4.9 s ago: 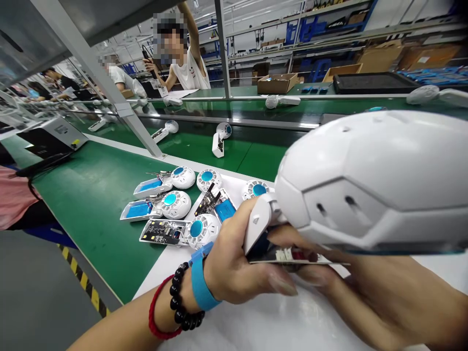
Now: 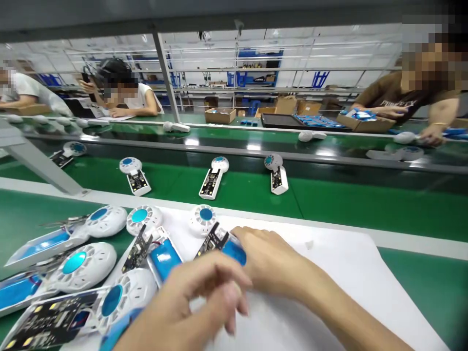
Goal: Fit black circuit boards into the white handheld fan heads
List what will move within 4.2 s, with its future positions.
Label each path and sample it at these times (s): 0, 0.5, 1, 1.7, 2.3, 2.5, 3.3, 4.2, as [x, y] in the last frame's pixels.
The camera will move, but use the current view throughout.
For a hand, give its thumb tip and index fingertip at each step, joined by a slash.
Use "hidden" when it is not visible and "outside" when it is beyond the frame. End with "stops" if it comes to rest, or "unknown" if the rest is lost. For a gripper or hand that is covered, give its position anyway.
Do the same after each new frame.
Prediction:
white handheld fan with circuit board: [214, 237] [202, 231] [210, 238] [219, 240] [217, 245] [217, 245] [220, 234] [224, 228]
left hand: [241, 283]/[245, 295] [194, 246]/[213, 242] [195, 240]/[215, 234] [197, 238]/[224, 241] [160, 300]/[217, 245] [158, 300]/[219, 240] [201, 247]/[218, 230] [230, 262]/[234, 247]
right hand: [234, 269]/[234, 252] [202, 262]/[200, 255] [217, 217]/[225, 247] [227, 226]/[235, 256] [199, 319]/[171, 283] [200, 323]/[173, 284] [209, 238]/[207, 237] [221, 220]/[213, 215]

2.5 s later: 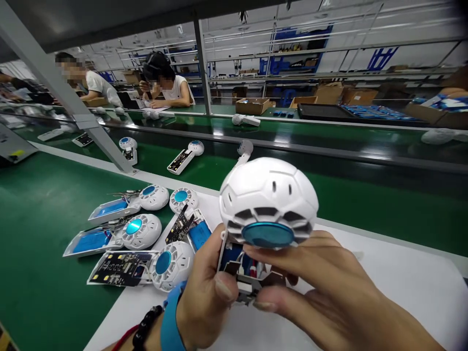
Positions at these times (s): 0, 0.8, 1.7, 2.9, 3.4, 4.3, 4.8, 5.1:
white handheld fan with circuit board: [260, 232] [258, 222] [263, 217] [269, 173] stops
white handheld fan with circuit board: [188, 218] [188, 218] [188, 218] [202, 219] [230, 216] [259, 224] [259, 235] [261, 234]
left hand: [229, 269]/[265, 227] [249, 230]/[257, 218] [275, 251]/[272, 237] unknown
right hand: [254, 300]/[232, 258] [255, 223]/[251, 222] [267, 207]/[253, 202] [227, 246]/[225, 248] [253, 257]/[257, 266] [272, 216]/[275, 241] [263, 303]/[228, 265] [267, 286]/[237, 276]

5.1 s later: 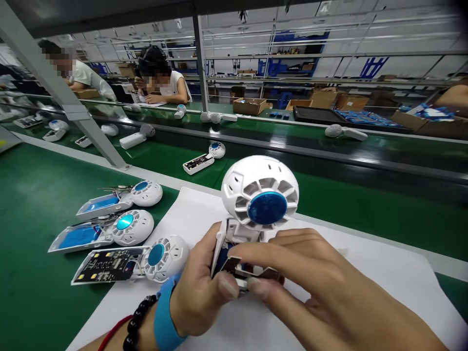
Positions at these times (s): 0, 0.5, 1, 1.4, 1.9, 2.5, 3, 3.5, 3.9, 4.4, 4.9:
white handheld fan with circuit board: [250, 226] [221, 212] [226, 224] [239, 222] [248, 219] [267, 223] [259, 224] [236, 247] [242, 256] [257, 191] [283, 175]
left hand: [230, 274]/[253, 232] [206, 252]/[237, 224] [224, 277]/[250, 232] [229, 270]/[248, 244] [241, 235]/[252, 220] [273, 268]/[261, 253] [273, 266]/[262, 248] [253, 234]/[251, 240] [260, 242]/[256, 248] [187, 286]/[193, 233] unknown
right hand: [255, 277]/[227, 268] [239, 279]/[228, 242] [239, 290]/[219, 253] [237, 269]/[218, 258] [242, 220]/[240, 216] [247, 209]/[247, 213] [248, 212]/[247, 220] [244, 219]/[235, 236] [241, 220]/[241, 204] [267, 207]/[267, 215] [231, 242]/[229, 217]

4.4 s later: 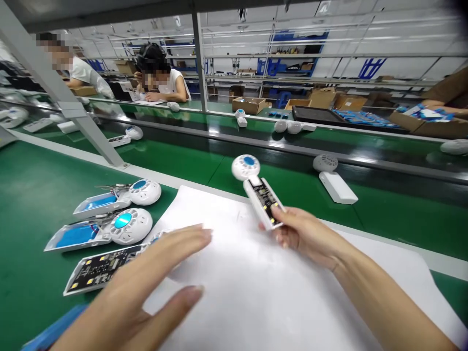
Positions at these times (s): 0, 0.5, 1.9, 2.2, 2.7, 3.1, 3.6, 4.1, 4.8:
white handheld fan with circuit board: [256, 189] [121, 136] stops
white handheld fan with circuit board: [117, 265] hidden [235, 216] [232, 215] [239, 236] [238, 231] [246, 220] [265, 219] [248, 218]
right hand: [266, 205]/[265, 213] [230, 240]/[227, 215] [246, 213]/[250, 227] [243, 221]/[243, 238] [226, 285]/[216, 286] [230, 262]/[229, 290] [231, 224]/[230, 219] [246, 207]/[248, 210] [251, 201]/[235, 219]

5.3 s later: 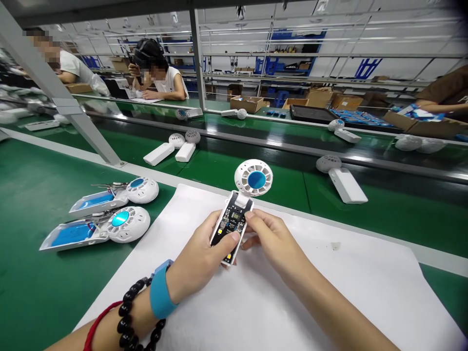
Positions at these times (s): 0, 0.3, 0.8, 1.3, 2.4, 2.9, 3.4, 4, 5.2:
white handheld fan with circuit board: [241, 210] [246, 206] [230, 159] stops
white handheld fan with circuit board: [97, 228] [97, 228] [97, 228] [97, 228] [157, 236] [291, 230] [236, 203] [238, 206] [242, 209]
white handheld fan with circuit board: [341, 179] [341, 179] [311, 168] [324, 174] [288, 161] stops
left hand: [243, 228]/[239, 221] [243, 231]/[238, 212] [230, 233]/[235, 224] [231, 238]/[236, 235] [187, 241]/[186, 208] [246, 213]/[242, 225] [222, 200]/[245, 225] [217, 202]/[241, 211] [221, 252]/[242, 243]
right hand: [243, 209]/[236, 227] [248, 205]/[243, 217] [293, 186]/[293, 176] [329, 186]/[323, 176] [247, 221]/[240, 203] [287, 200]/[276, 185] [259, 190]/[257, 184] [247, 207]/[244, 211] [232, 264]/[212, 230]

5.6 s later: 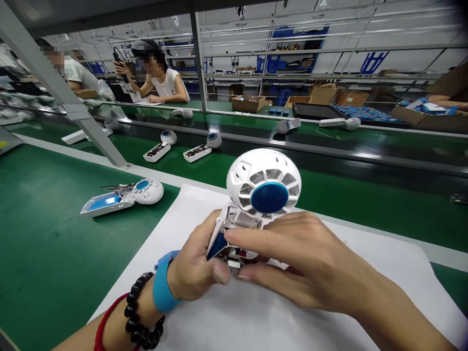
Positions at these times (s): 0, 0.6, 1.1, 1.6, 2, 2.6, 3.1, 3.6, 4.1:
white handheld fan with circuit board: [250, 210] [260, 219] [243, 207] [238, 203] [243, 204] [236, 197] [255, 202] [259, 210] [223, 208]
left hand: [230, 261]/[248, 220] [231, 266]/[253, 223] [217, 254]/[246, 226] [223, 238]/[243, 214] [232, 243]/[245, 219] [224, 231]/[241, 207] [262, 244]/[254, 228] [266, 252]/[256, 241] [225, 201]/[232, 208]
right hand: [243, 264]/[223, 246] [244, 274]/[236, 255] [234, 265]/[220, 242] [237, 234]/[221, 236] [240, 239]/[230, 250] [236, 225]/[240, 209] [249, 200]/[248, 194] [238, 205]/[245, 209] [220, 236]/[222, 207]

